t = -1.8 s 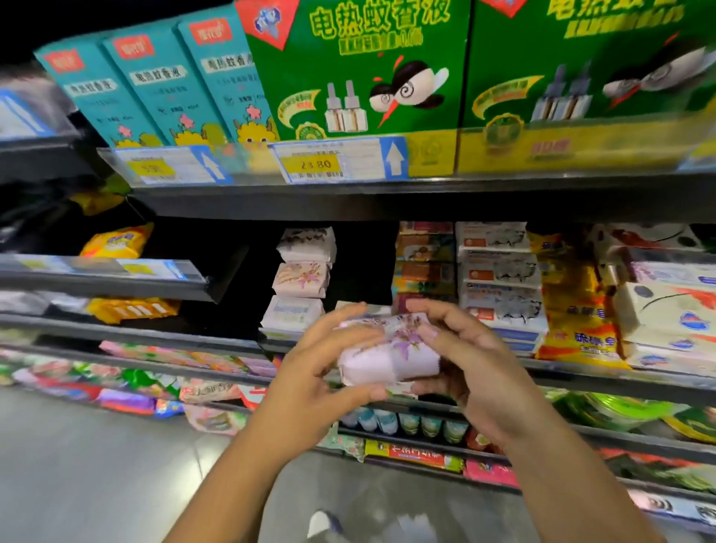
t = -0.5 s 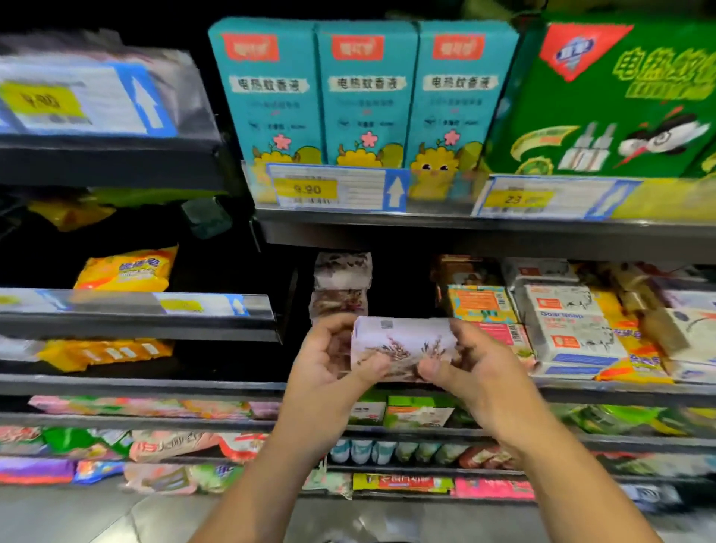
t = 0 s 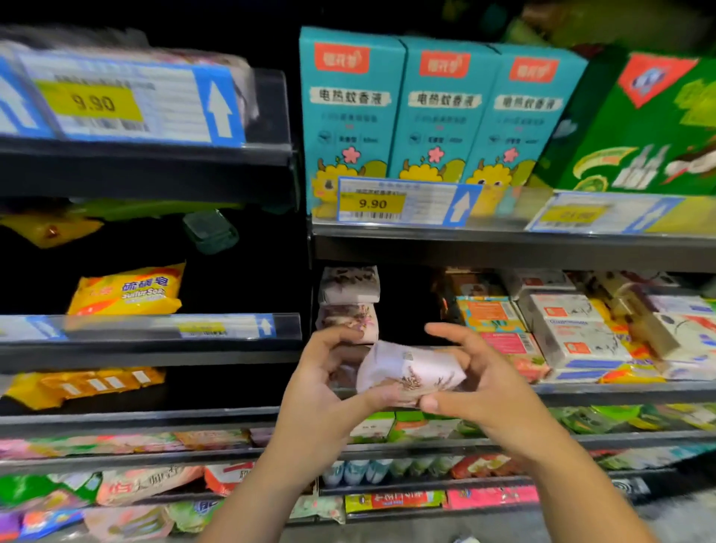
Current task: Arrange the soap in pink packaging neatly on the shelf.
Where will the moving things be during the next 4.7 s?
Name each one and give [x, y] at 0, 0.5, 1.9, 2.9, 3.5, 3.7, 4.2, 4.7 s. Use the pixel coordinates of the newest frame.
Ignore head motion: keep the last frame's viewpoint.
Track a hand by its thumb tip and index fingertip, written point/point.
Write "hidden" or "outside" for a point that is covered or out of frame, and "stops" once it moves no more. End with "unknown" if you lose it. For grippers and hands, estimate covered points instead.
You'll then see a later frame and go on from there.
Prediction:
pale pink floral wrapped soap: [411, 373] [405, 347] [392, 313] [355, 313] stops
lilac floral wrapped soap: [440, 364] [440, 364] [440, 364] [440, 364] [433, 366] [424, 342] [441, 366] [432, 351]
left hand: [405, 395]/[370, 336] [403, 382]/[373, 346] [372, 389]/[366, 377] [372, 370]/[371, 348] [385, 372]/[371, 357] [385, 373]/[370, 360] [408, 392]/[410, 335] [416, 348]/[403, 318]
right hand: [420, 406]/[425, 327] [424, 351]/[420, 301] [393, 321]/[405, 295] [430, 349]/[416, 325] [443, 374]/[426, 337] [433, 356]/[425, 324] [444, 355]/[431, 344] [444, 362]/[434, 336]

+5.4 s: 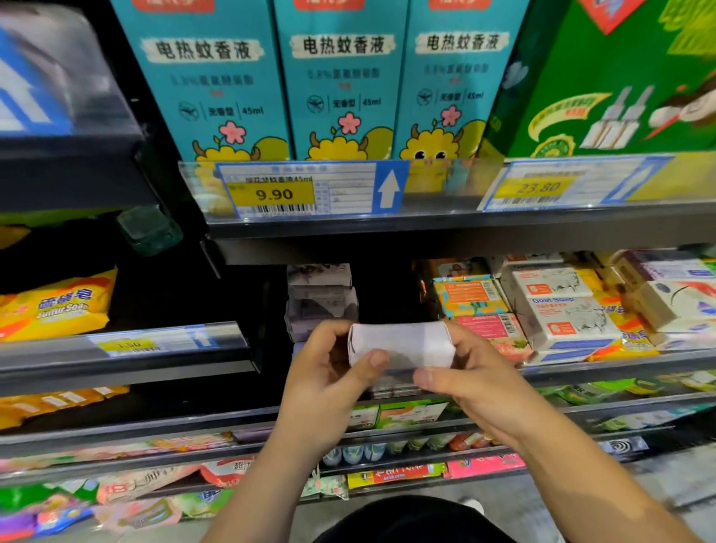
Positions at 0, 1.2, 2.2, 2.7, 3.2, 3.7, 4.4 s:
lilac floral wrapped soap: [401, 346] [383, 354] [406, 341] [402, 368] [416, 355] [403, 333] [405, 357]
left hand: [395, 352]/[372, 330] [387, 377]/[348, 312] [400, 385]/[362, 317] [367, 346]/[375, 363] [390, 365]/[399, 335] [348, 364]/[343, 343] [336, 361]/[336, 338]
right hand: [414, 379]/[403, 333] [394, 397]/[402, 311] [431, 352]/[437, 283] [424, 342]/[410, 345] [440, 357]/[432, 334] [399, 347]/[398, 300] [390, 341]/[388, 333]

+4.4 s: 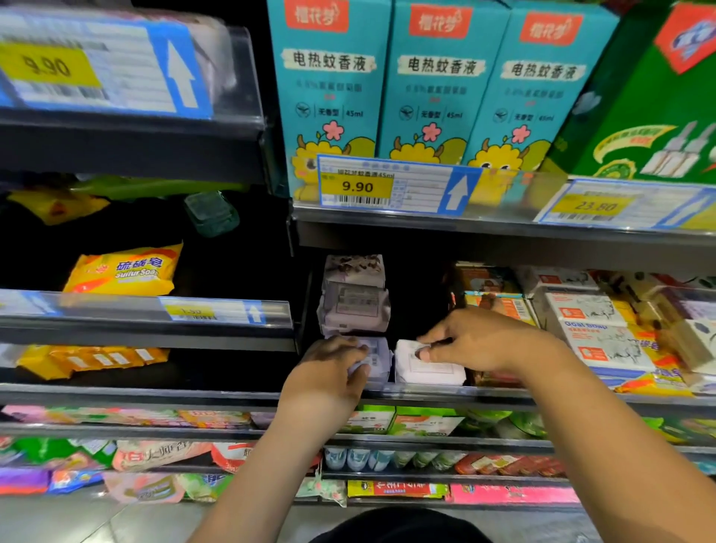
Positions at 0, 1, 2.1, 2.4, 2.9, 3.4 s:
pale pink floral wrapped soap: [355, 306] [353, 305] [414, 321] [416, 325] [431, 326] hidden
lilac wrapped soap with label side: [365, 358] [365, 358] [376, 359] [380, 361] [410, 301] [432, 317]
left hand: [365, 357]/[366, 337] [372, 365]/[354, 335] [381, 368]/[383, 331] [374, 364]/[380, 333] [404, 307]/[383, 282] [433, 316]/[423, 289]
right hand: [419, 345]/[416, 338] [372, 326]/[352, 275] [427, 314]/[412, 303] [429, 308]/[420, 308] [460, 289]/[455, 280] [451, 289]/[445, 278]

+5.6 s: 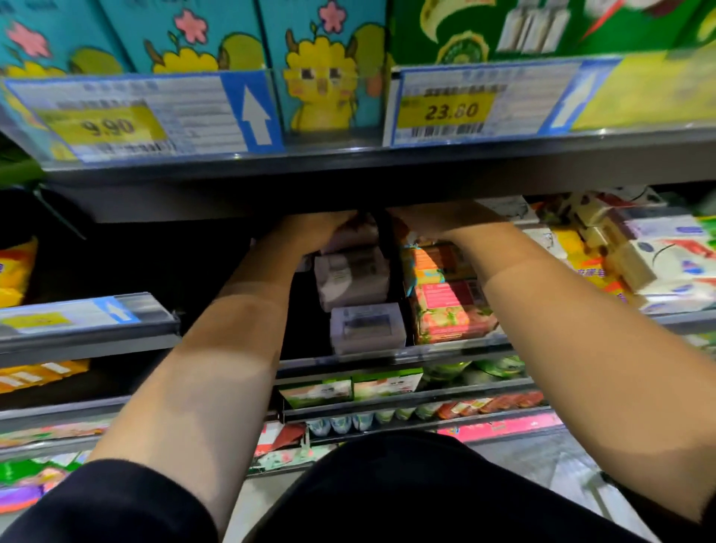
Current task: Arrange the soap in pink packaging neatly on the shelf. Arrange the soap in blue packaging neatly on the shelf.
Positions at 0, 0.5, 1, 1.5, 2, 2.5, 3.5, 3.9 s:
pink blossom wrapped soap: hidden [291, 260] [288, 266] [274, 260] [283, 258] [356, 314] [384, 319] [384, 319]
pink goat soap box: [452, 310] [452, 310] [452, 310] [452, 310] [452, 310] [452, 310] [443, 310] [484, 279]
left hand: [355, 226]/[343, 217] [279, 260]/[285, 233] [277, 259]/[282, 237] [278, 280]/[266, 251] [295, 277]/[263, 247] [369, 323]/[357, 266] [363, 275]/[347, 256] [373, 293]/[387, 247]

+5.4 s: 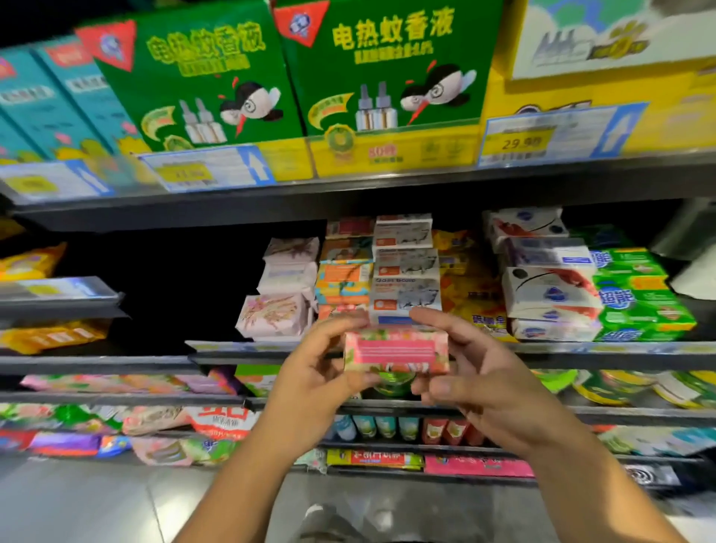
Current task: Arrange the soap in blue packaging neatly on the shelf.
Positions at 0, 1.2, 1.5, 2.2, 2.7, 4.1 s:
pink goat soap box: [396, 350] [357, 371] [406, 363] [374, 377] [331, 316] [217, 319]
left hand: [385, 369]/[369, 322] [384, 386]/[338, 319] [407, 402]/[369, 330] [356, 341]/[372, 354] [316, 309]/[320, 275] [214, 322]/[224, 295]
right hand: [425, 393]/[411, 323] [375, 411]/[386, 330] [409, 374]/[425, 281] [397, 339]/[395, 358] [355, 297]/[356, 304] [258, 304]/[269, 273]

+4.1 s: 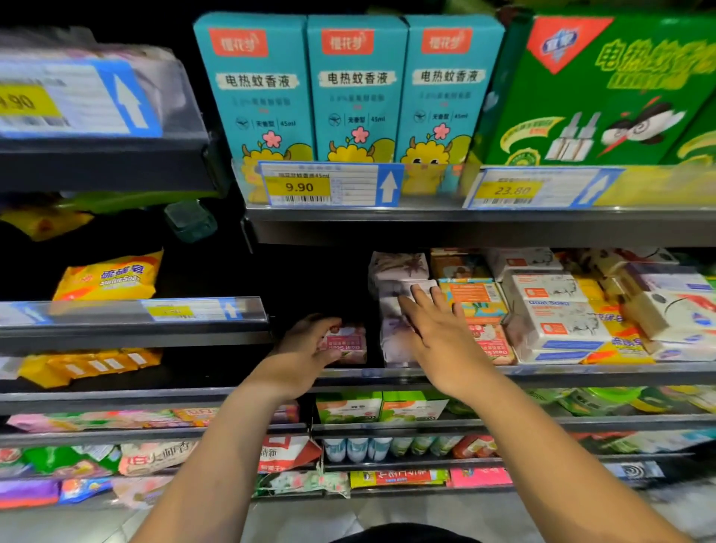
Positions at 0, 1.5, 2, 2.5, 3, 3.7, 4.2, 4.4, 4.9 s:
blue and orange goat soap box: [473, 298] [482, 301] [533, 340] [524, 363] [568, 374] [585, 376] [579, 361] [595, 356] [595, 352]
left hand: [337, 346]/[338, 315] [460, 337]/[434, 292] [502, 379]/[504, 302] [507, 357]/[490, 327] [577, 415]/[551, 334] [571, 353]/[560, 333] [594, 359]/[566, 337] [609, 397]/[566, 322] [609, 373]/[577, 331]
right hand: [401, 327]/[400, 292] [489, 326]/[488, 273] [552, 340]/[552, 300] [554, 425]/[573, 311] [588, 385]/[613, 320] [632, 366]/[612, 341] [611, 383]/[604, 348] [623, 355]/[630, 316] [632, 386]/[617, 337]

